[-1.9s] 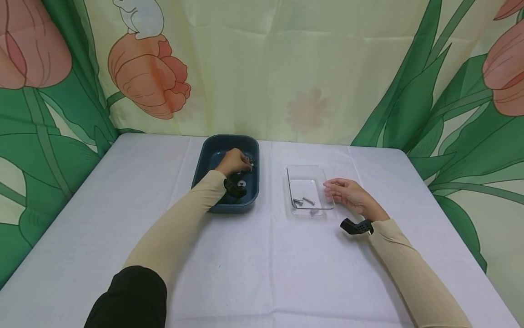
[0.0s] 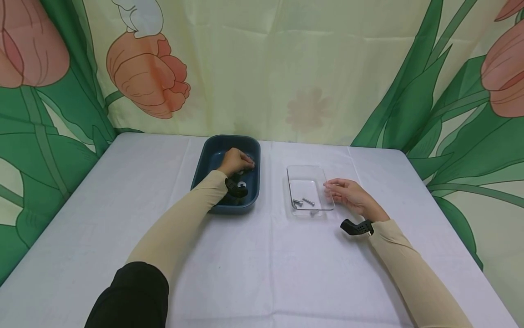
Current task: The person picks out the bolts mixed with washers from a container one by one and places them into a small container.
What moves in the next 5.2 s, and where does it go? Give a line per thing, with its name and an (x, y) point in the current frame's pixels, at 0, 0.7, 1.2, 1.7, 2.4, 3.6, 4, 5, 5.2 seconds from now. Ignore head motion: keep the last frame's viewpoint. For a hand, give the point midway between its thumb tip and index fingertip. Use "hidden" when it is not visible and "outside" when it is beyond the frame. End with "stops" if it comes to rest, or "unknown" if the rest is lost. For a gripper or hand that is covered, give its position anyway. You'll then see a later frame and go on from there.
silver hex bolt: hidden hidden hidden (253, 151) (268, 149) (294, 161) (301, 168) (307, 173) (307, 175)
left hand: (255, 166) (258, 162) (256, 153) (255, 146) (270, 144) (296, 161) (301, 169) (306, 171) (307, 172)

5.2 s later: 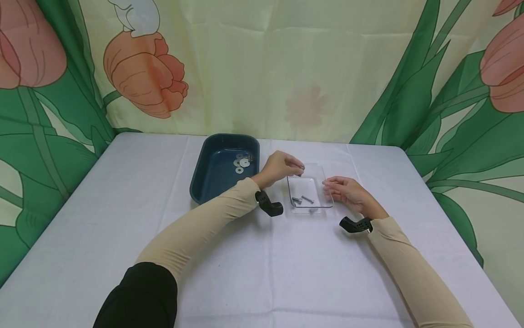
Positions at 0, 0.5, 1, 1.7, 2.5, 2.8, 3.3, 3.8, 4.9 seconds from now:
silver hex bolt: (300, 173) (301, 175) (311, 202) stops
left hand: (306, 170) (307, 171) (307, 171) (308, 172) (299, 169) (296, 166) (291, 162) (283, 161) (266, 150)

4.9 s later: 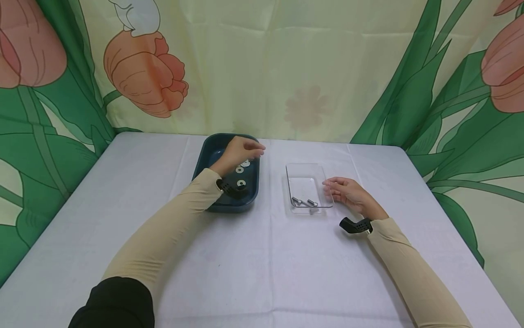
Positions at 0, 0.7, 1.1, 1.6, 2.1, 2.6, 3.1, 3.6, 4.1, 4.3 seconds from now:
left hand: (266, 150) (255, 147) (252, 148) (253, 150) (254, 153) (251, 158) (250, 161) stops

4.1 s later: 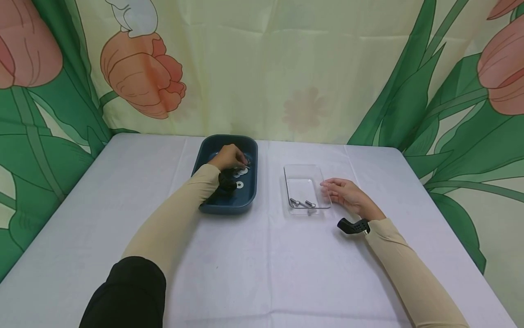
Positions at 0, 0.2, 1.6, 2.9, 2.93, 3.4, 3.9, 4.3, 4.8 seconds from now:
small silver bolt: hidden hidden (244, 161) (261, 156) (262, 156) (276, 160) (288, 168) (298, 173) (305, 175)
left hand: (247, 166) (246, 166) (244, 160) (260, 157) (261, 157) (275, 161) (287, 167) (297, 173) (304, 175)

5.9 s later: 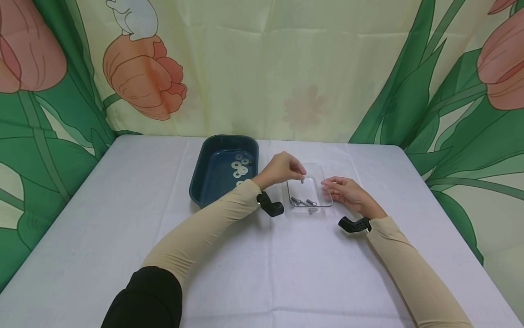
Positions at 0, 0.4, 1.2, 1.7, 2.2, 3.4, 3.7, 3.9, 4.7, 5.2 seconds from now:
small silver bolt: (302, 180) (297, 194) stops
left hand: (307, 177) (308, 178) (300, 176) (281, 160) (258, 148) (249, 159) (250, 160) (252, 160) (254, 163) (255, 163)

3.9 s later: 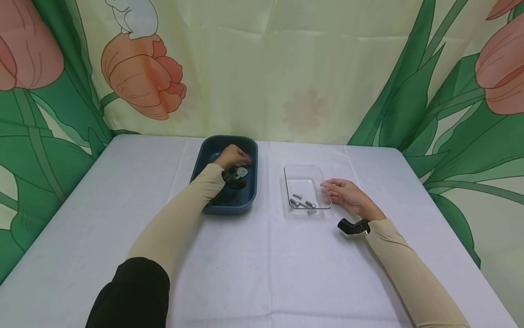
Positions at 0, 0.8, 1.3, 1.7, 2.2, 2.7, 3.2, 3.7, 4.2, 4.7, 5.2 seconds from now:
small silver bolt: hidden hidden hidden hidden hidden hidden (254, 162) (255, 160) (260, 153) (278, 151) (298, 159)
left hand: (251, 161) (253, 164) (254, 164) (257, 164) (259, 161) (259, 158) (256, 157) (257, 155) (263, 152) (280, 151) (301, 160)

